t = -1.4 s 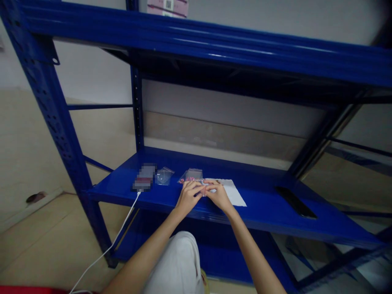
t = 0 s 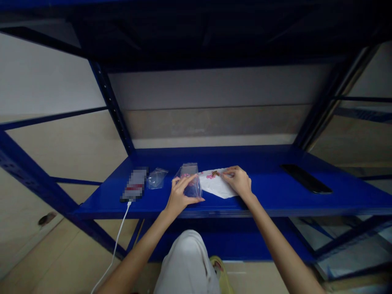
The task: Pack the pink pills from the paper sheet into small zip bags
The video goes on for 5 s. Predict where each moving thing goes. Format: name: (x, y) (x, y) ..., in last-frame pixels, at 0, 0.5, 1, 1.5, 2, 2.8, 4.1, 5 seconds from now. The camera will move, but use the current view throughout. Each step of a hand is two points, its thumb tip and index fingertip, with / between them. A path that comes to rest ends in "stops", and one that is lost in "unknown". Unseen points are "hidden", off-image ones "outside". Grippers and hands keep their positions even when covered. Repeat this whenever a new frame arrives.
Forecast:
small clear zip bag: (193, 188) (194, 175) (181, 168) (186, 176) (186, 180) (190, 186) stops
left hand: (203, 200)/(196, 176) (203, 183)/(198, 166) (179, 163)/(185, 157) (190, 179)/(185, 167) (196, 183)/(189, 170) (197, 189)/(195, 176) (196, 185)/(191, 173) (197, 188)/(192, 177)
right hand: (221, 173)/(222, 174) (203, 177)/(200, 175) (220, 163)/(216, 161) (224, 170)/(221, 170) (220, 173)/(221, 174) (201, 186)/(199, 185) (220, 174)/(220, 171) (216, 174)/(217, 173)

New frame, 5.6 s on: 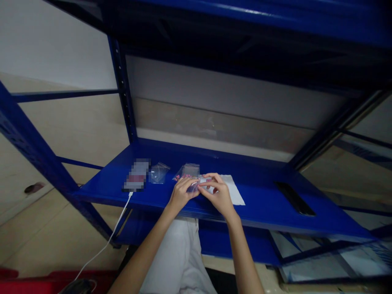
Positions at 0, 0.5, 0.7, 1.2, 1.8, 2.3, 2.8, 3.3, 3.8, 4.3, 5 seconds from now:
left hand: (200, 191)/(200, 182) (202, 194)/(201, 186) (203, 194)/(202, 187) (184, 175)/(192, 176) (185, 174)/(191, 173) (194, 181)/(193, 178) (195, 182)/(194, 177) (196, 186)/(194, 179) (195, 185)/(195, 178) (195, 185)/(196, 181) (191, 179)/(192, 180)
right hand: (202, 188)/(199, 186) (200, 191)/(197, 190) (200, 191)/(199, 191) (211, 182)/(207, 182) (210, 186)/(207, 188) (217, 183)/(213, 184) (215, 183)/(215, 182) (216, 184)/(217, 185) (195, 183)/(198, 182) (196, 183)/(200, 183) (220, 177)/(219, 175)

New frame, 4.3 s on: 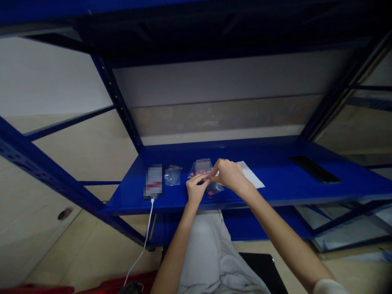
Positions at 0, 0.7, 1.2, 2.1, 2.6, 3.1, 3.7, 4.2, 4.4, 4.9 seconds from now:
small clear zip bag: (214, 187) (209, 182) (209, 180) (209, 180) (208, 186) (212, 184) (213, 187) (210, 179) (210, 179) (213, 185)
left hand: (210, 178)/(211, 175) (206, 174)/(206, 175) (206, 174)/(205, 176) (208, 179)/(210, 176) (204, 173)/(209, 177) (207, 174)/(205, 172) (210, 176)/(208, 181) (206, 176)/(204, 175) (206, 179)/(207, 175) (210, 175)/(208, 172)
right hand: (212, 177)/(215, 175) (233, 165)/(232, 164) (231, 169)/(234, 170) (213, 175)/(213, 172) (209, 176)/(207, 172) (214, 176)/(212, 176) (216, 176)/(216, 181) (218, 175)/(218, 170) (215, 179)/(213, 176) (219, 175)/(215, 177)

